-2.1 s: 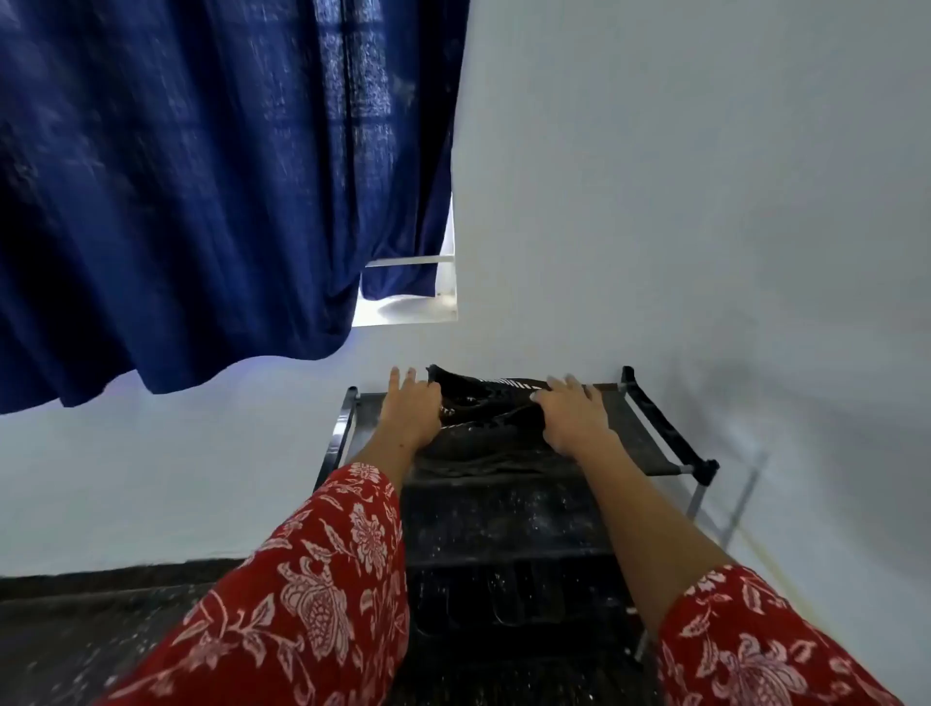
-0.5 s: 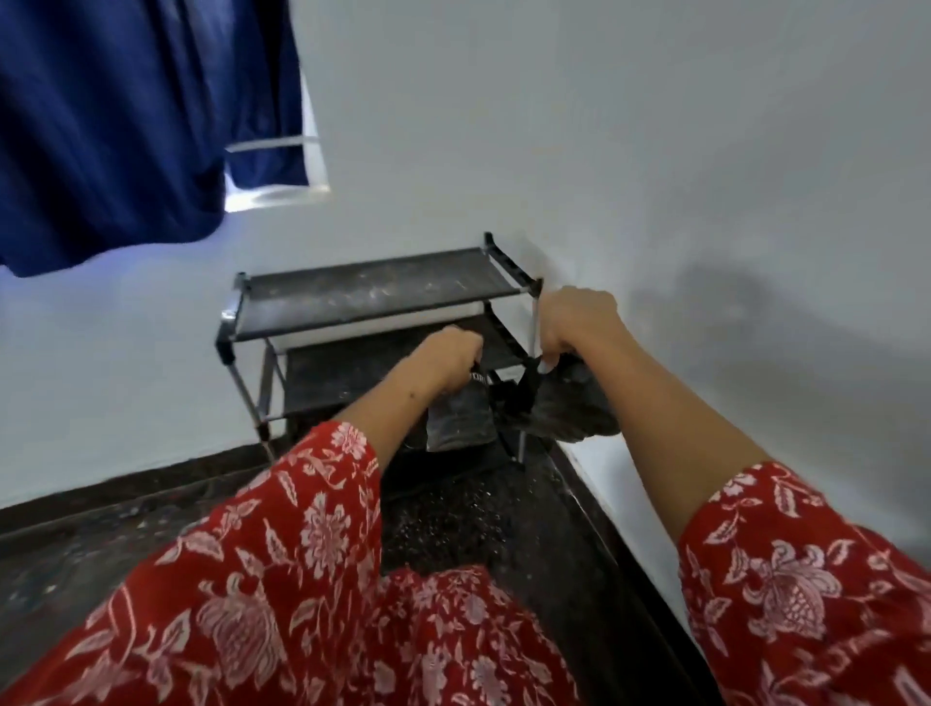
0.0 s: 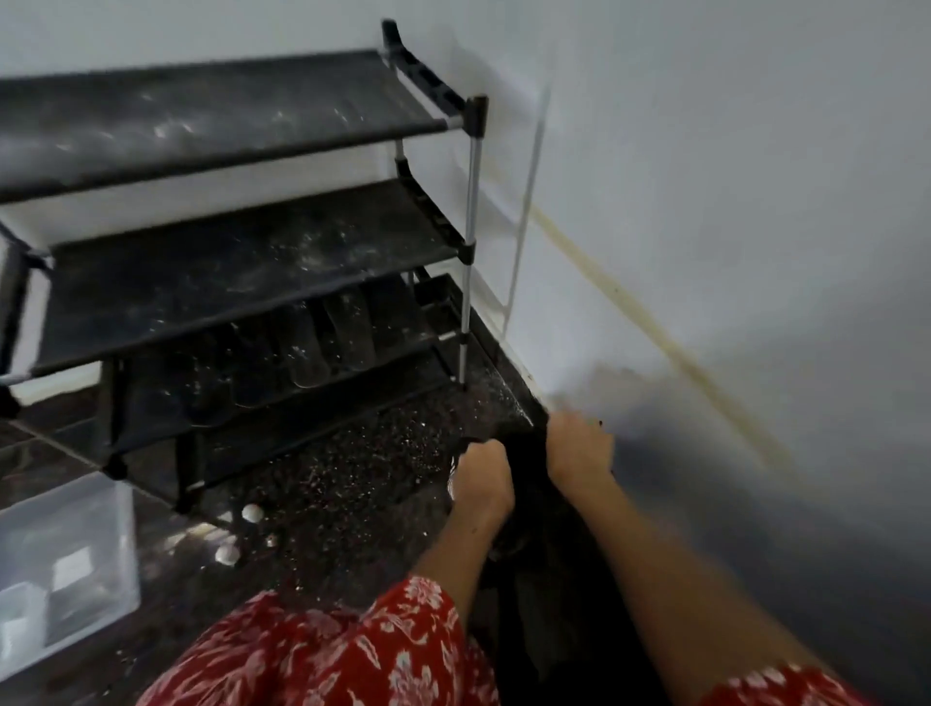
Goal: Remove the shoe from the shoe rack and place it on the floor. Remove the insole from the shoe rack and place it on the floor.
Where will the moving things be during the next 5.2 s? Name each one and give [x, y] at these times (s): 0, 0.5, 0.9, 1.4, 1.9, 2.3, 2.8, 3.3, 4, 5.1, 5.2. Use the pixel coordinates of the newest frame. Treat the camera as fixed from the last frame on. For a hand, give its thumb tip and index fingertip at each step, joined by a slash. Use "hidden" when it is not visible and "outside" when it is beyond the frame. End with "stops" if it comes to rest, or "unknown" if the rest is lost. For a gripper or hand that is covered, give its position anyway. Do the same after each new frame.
black sneaker with white stripes: [487, 488] [492, 510] [488, 508] [476, 514] stops
black insole: [204, 373] [204, 373] [204, 373] [204, 373] [204, 373] [204, 373] [204, 373] [204, 373] [181, 376] [306, 625] [309, 629]
black insole: [255, 361] [255, 361] [255, 361] [255, 361] [255, 361] [255, 361] [255, 361] [255, 361] [234, 355] [361, 600] [363, 601]
left hand: [484, 467]/[491, 462] [541, 536]/[547, 535] [550, 556]/[546, 550] [363, 459]/[354, 462] outside outside [107, 430]/[103, 442] [192, 390]/[171, 402] [154, 377]/[164, 385] [294, 655]/[292, 643] [295, 659]/[293, 648]
right hand: [568, 439]/[559, 434] [573, 523]/[570, 528] [562, 541]/[557, 546] [429, 425]/[414, 441] outside [37, 454]/[6, 458] [209, 397]/[210, 395] [245, 372]/[269, 365] [256, 359]/[257, 352] [384, 617]/[381, 610] [385, 620]/[383, 612]

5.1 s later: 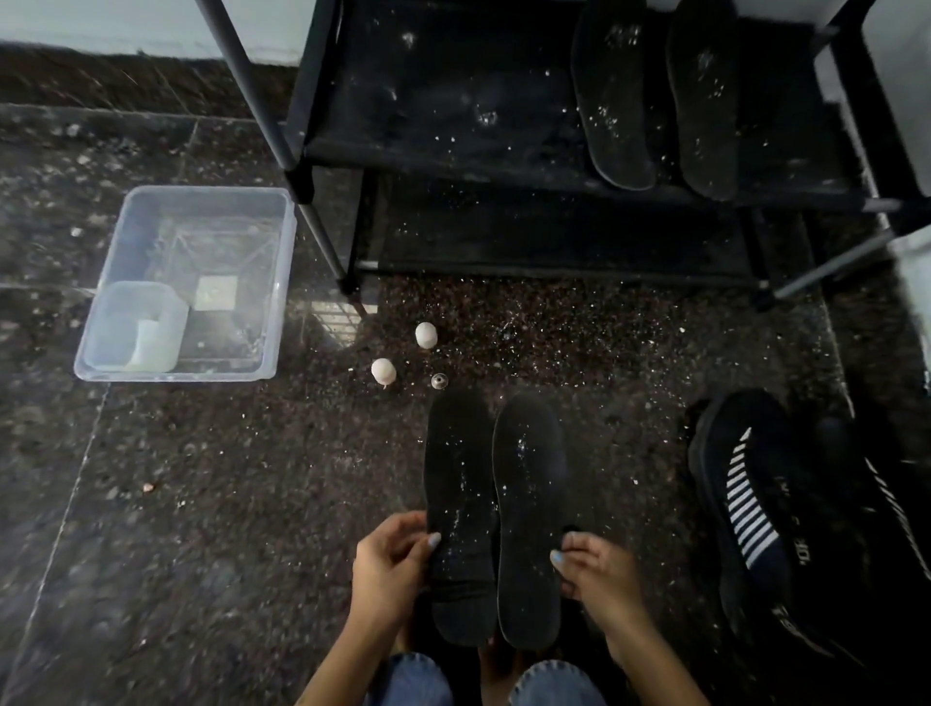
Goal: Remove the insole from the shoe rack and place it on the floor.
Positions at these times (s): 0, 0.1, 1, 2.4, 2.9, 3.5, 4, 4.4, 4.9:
black insole: [460, 517] [460, 522] [441, 463] [443, 476] stops
black insole: [529, 521] [531, 523] [508, 474] [515, 480] stops
small white ball: [383, 371] [383, 371] [383, 371] [385, 355] [374, 328] [369, 326] hidden hidden hidden
small white ball: [426, 335] [426, 335] [426, 335] [412, 317] [413, 301] stops
left hand: [433, 542]/[435, 527] [431, 545]/[433, 531] [418, 488]/[415, 477] [374, 351]/[382, 349] [364, 322]/[368, 327] [366, 345]/[357, 318] [378, 314]/[377, 280] [581, 116]/[575, 107] [638, 127]/[577, 102]
right hand: [553, 561]/[555, 551] [554, 565]/[557, 556] [532, 509]/[535, 501] [413, 317]/[404, 316] [407, 311]/[403, 291] [419, 365]/[425, 344] [426, 312]/[431, 298] [735, 93]/[740, 86] [699, 129]/[737, 121]

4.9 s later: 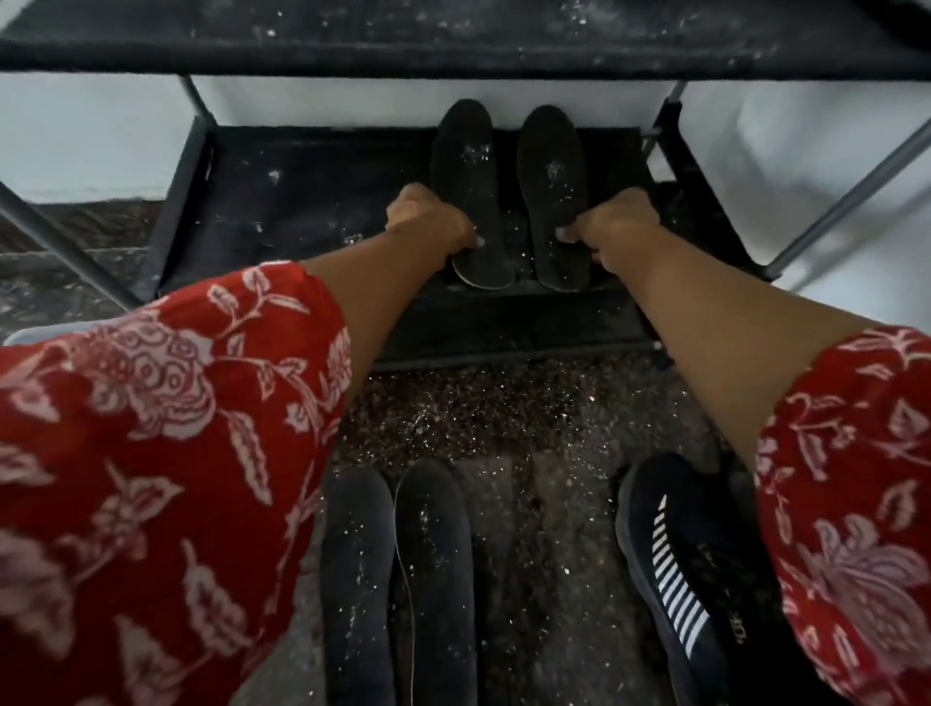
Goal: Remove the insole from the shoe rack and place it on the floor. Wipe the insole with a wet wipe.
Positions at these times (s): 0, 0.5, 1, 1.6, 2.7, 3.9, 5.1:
dark grey insole: [471, 194] [480, 240] [529, 528] [517, 578] hidden hidden [517, 617]
dark grey insole: [554, 198] [601, 238] [600, 542] [584, 584] hidden hidden [585, 607]
white wet wipe: [27, 499] [27, 499] [27, 499] [27, 499] [27, 499] [23, 389] [371, 600]
left hand: [491, 232]/[438, 214] [485, 313]/[472, 293] [530, 590]/[510, 566] [514, 635]/[492, 615] outside outside [321, 592]/[329, 592]
right hand: [549, 227]/[584, 215] [624, 288]/[631, 281] [622, 574]/[628, 562] [612, 623]/[620, 618] [10, 501]/[16, 494] outside [368, 598]/[356, 605]

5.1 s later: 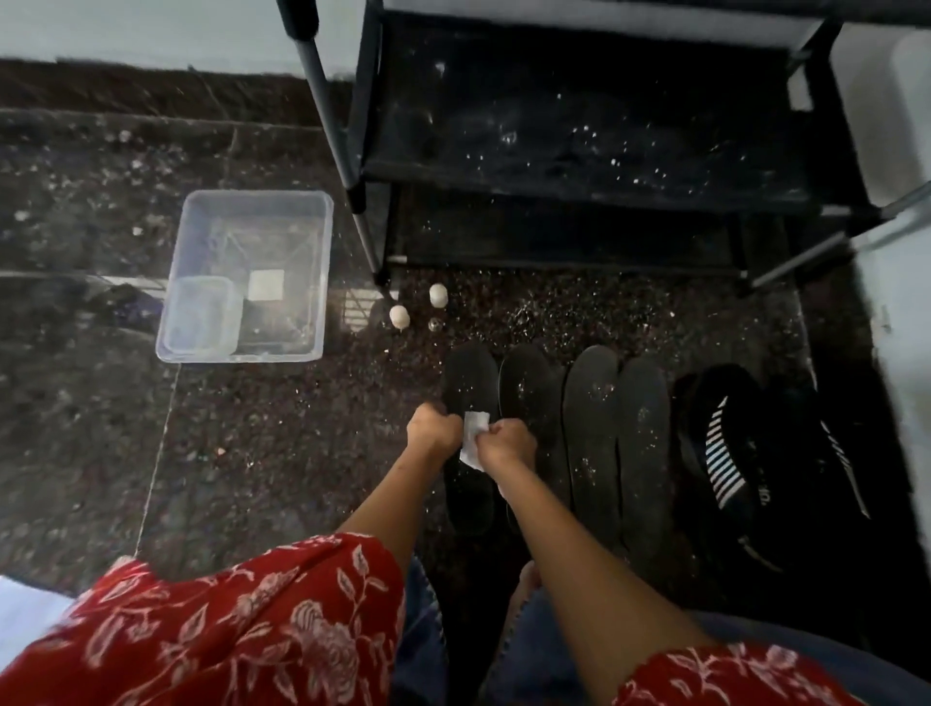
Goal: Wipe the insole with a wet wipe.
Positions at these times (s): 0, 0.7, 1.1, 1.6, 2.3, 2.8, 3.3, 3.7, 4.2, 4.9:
black insole: [470, 437] [472, 414] [569, 358] [643, 359] [642, 287] [687, 347] [755, 394] [712, 361] [710, 366] [750, 386]
white wet wipe: [474, 440] [478, 405] hidden hidden hidden hidden hidden hidden hidden hidden
left hand: [449, 423]/[450, 427] [435, 381]/[437, 380] [457, 314]/[506, 249] [464, 158]/[602, 166] [513, 72]/outside outside [712, 40]/[880, 44] [601, 12]/[797, 4] [621, 20]/[783, 41] [667, 12]/[880, 3]
right hand: [485, 432]/[477, 435] [489, 397]/[486, 411] [736, 280]/[753, 293] [822, 320]/[759, 367] unknown

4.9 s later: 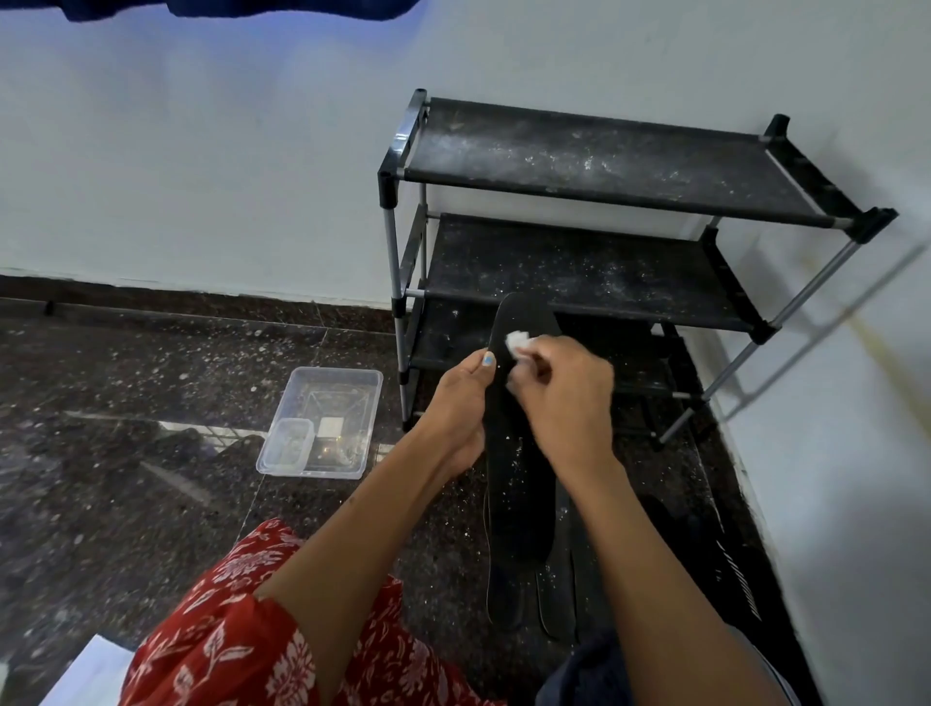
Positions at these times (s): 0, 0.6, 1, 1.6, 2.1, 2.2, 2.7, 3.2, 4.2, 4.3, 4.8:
black insole: [521, 432] [508, 416] [508, 417] [512, 420] [522, 436] [521, 439] [523, 445] [504, 435] [506, 435] [500, 432] [494, 406]
white wet wipe: [518, 345] [505, 352] [471, 411] [536, 348] [500, 350] [520, 343] [560, 339] [547, 333] [551, 341] [560, 343] [491, 369]
left hand: [493, 358]/[529, 359] [476, 350]/[509, 348] [480, 345]/[517, 373] [483, 354]/[516, 356] [505, 375]/[532, 374] [505, 375]/[534, 374] [508, 377]/[537, 367] [484, 369]/[512, 358] [483, 369]/[512, 362] [475, 366]/[504, 358] [467, 353]/[496, 356]
right hand: [524, 357]/[516, 344] [518, 367]/[512, 350] [464, 404]/[456, 387] [543, 357]/[539, 340] [514, 360]/[508, 347] [536, 353]/[530, 339] [573, 345]/[567, 337] [558, 345]/[552, 337] [560, 354]/[555, 345] [575, 346]/[572, 331] [505, 370]/[498, 363]

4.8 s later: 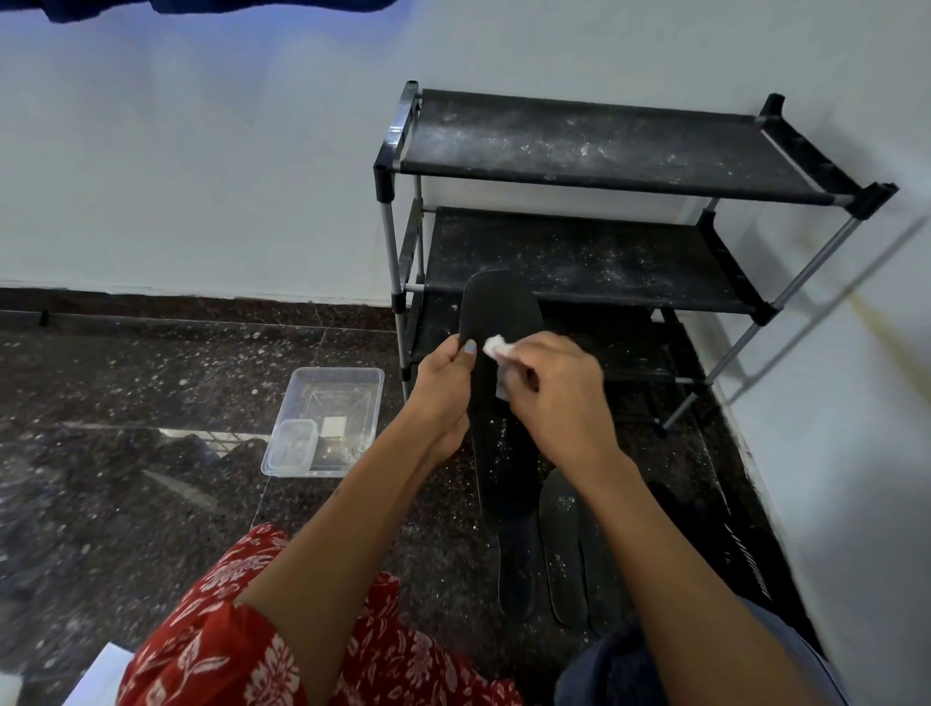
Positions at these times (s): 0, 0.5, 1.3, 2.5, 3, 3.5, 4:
black insole: [502, 396] [505, 397] [490, 377] [487, 354] [485, 358] [478, 355] [456, 350]
white wet wipe: [498, 358] [535, 345] [479, 377] [502, 370] [469, 385] [458, 420] [499, 377]
left hand: [472, 344]/[501, 345] [484, 347]/[515, 346] [459, 336]/[484, 326] [469, 335]/[495, 331] [465, 334]/[489, 331] [459, 331]/[481, 326] [436, 331]/[462, 322]
right hand: [512, 359]/[504, 352] [546, 343]/[541, 347] [495, 387]/[486, 383] [520, 381]/[509, 368] [485, 395]/[472, 381] [467, 409]/[456, 396] [508, 360]/[500, 346]

